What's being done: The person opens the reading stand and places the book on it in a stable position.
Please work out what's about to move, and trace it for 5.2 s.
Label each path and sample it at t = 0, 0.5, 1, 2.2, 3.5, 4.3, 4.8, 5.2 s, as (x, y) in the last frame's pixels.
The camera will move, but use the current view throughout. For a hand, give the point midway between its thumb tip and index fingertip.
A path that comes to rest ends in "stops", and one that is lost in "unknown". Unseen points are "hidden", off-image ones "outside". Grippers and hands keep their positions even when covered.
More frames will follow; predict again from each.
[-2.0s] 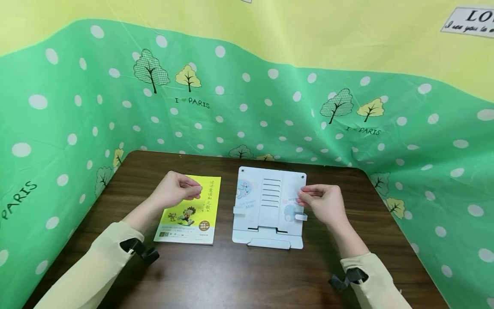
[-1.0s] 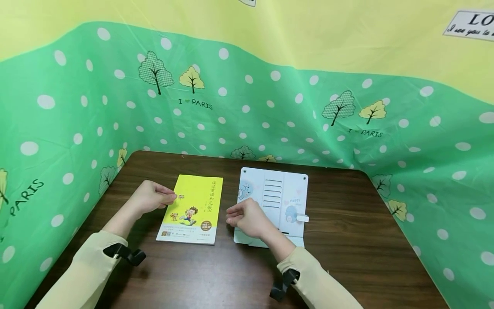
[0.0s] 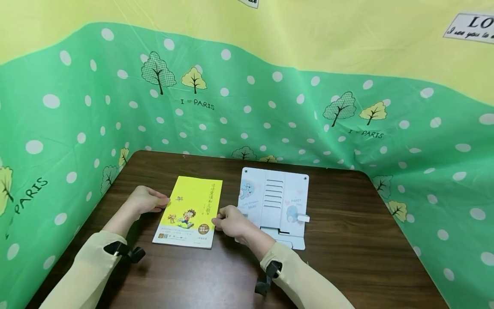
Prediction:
yellow children's book: (191, 211) (188, 213) (186, 213) (177, 205) (195, 181) (211, 170) (222, 166) (231, 163)
left hand: (173, 202) (172, 204) (171, 205) (163, 193) (171, 172) (186, 165) (197, 162) (207, 159)
right hand: (220, 224) (215, 219) (214, 216) (209, 215) (232, 186) (250, 173) (260, 169) (270, 166)

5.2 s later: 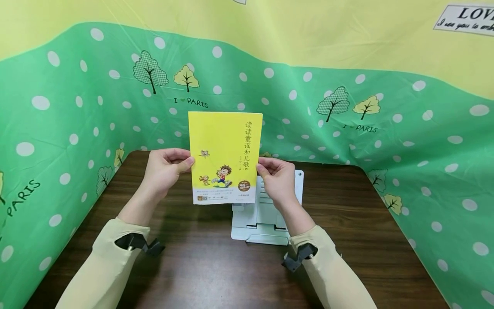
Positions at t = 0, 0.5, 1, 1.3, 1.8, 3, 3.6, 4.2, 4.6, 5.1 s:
yellow children's book: (225, 160) (237, 158) (246, 157) (251, 157) (257, 158) (269, 164) (270, 166) (271, 168) (272, 170) (272, 173)
left hand: (200, 157) (213, 155) (222, 154) (228, 153) (235, 154) (249, 160) (251, 162) (252, 164) (253, 165) (253, 168)
right hand: (263, 163) (275, 160) (283, 159) (288, 159) (294, 160) (305, 167) (306, 169) (306, 172) (307, 173) (307, 176)

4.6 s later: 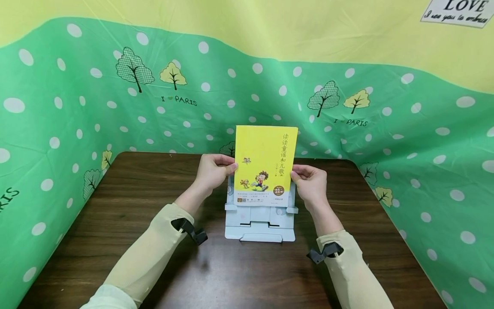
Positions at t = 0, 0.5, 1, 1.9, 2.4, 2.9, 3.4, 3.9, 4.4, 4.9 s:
yellow children's book: (264, 167) (264, 170) (264, 174) (263, 178) (263, 181) (263, 183) (262, 185) (262, 187) stops
left hand: (244, 163) (245, 167) (244, 169) (244, 173) (244, 176) (244, 178) (244, 180) (244, 182) stops
right hand: (299, 170) (299, 173) (298, 176) (298, 180) (298, 183) (298, 185) (297, 188) stops

